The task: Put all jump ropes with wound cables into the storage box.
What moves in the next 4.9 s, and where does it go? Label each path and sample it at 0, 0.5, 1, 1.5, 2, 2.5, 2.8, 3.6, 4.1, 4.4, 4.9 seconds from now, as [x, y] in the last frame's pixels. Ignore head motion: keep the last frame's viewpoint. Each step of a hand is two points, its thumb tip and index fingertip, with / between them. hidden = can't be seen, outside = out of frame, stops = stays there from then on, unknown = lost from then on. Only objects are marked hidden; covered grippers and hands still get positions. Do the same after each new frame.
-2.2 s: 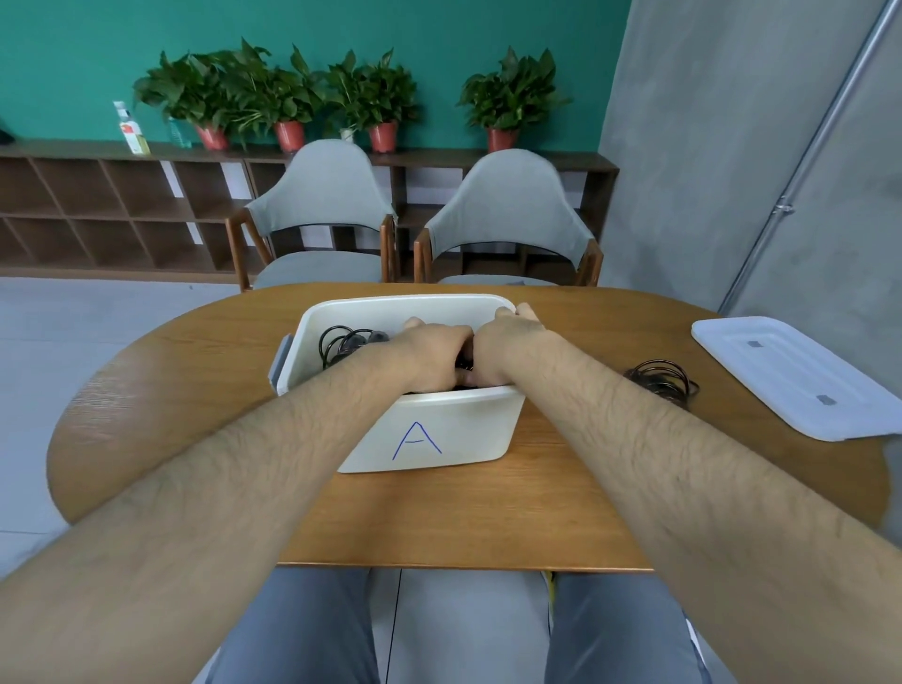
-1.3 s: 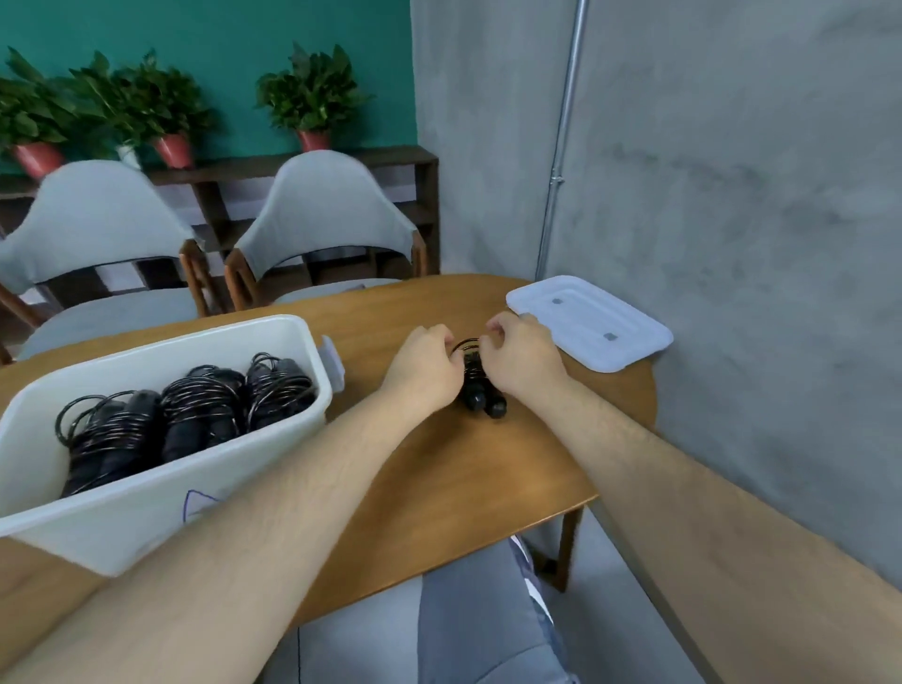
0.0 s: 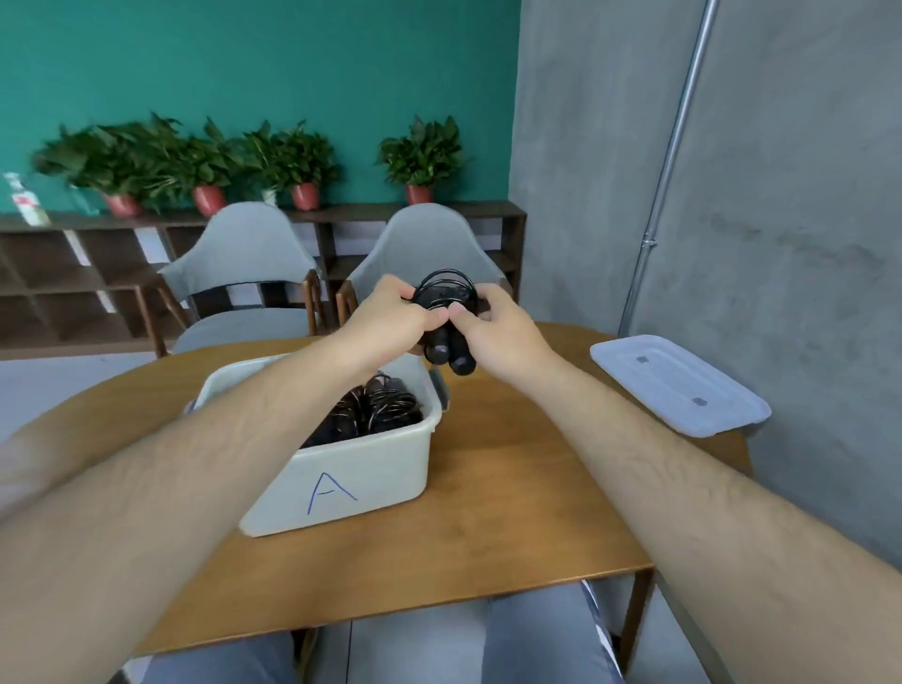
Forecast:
black coiled jump rope: [447, 317] [280, 385] [347, 380] [275, 390] [238, 410] [248, 424] [253, 426] [225, 412] stops
white plastic box lid: [678, 382] [678, 382] [678, 382] [678, 382] [678, 382] [678, 382] [678, 382] [678, 382] [678, 382] [678, 382] [654, 386]
left hand: [455, 312]/[430, 309] [305, 375]/[300, 380] [375, 364]/[362, 374] [308, 369]/[294, 384] [272, 392]/[257, 389] [260, 406]/[264, 404] [266, 411]/[274, 402] [373, 339]/[376, 355] [623, 364]/[609, 387] [660, 388]/[653, 402] [658, 413]/[647, 426]
right hand: [454, 302]/[461, 296] [299, 361]/[308, 349] [366, 361]/[378, 354] [285, 367]/[305, 374] [264, 390]/[284, 389] [267, 391]/[281, 345] [278, 396]/[296, 413] [396, 335]/[407, 362] [675, 369]/[683, 396] [698, 398]/[697, 417] [681, 417]/[690, 426]

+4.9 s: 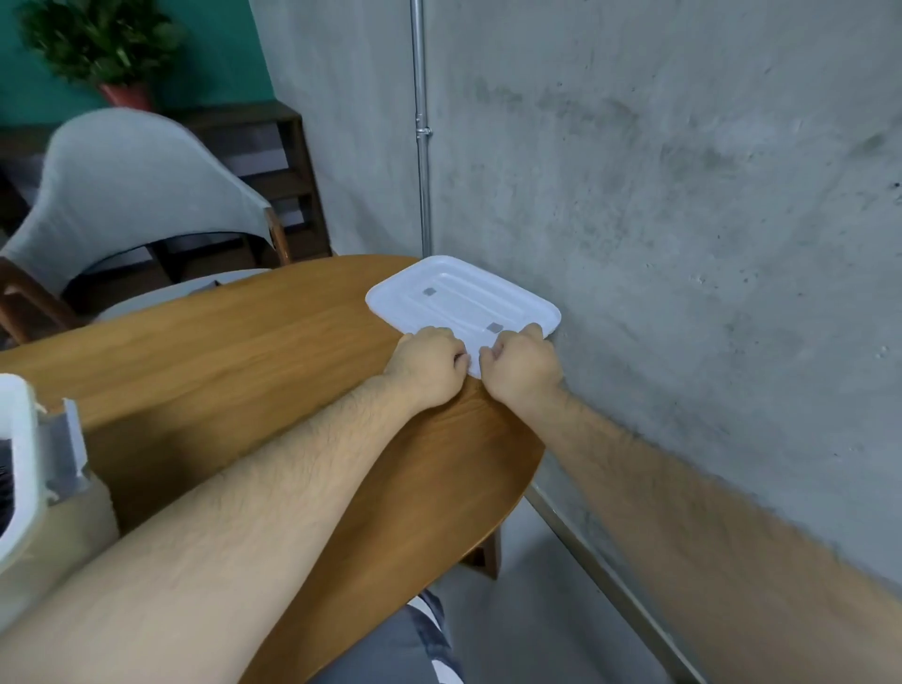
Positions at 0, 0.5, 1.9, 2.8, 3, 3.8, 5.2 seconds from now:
white plastic box lid: [464, 309] [420, 361] outside outside outside outside outside
left hand: [463, 349]/[457, 366] [333, 363]/[307, 355] unknown
right hand: [490, 346]/[502, 351] [515, 373]/[521, 364] outside outside outside outside/[28, 362] outside

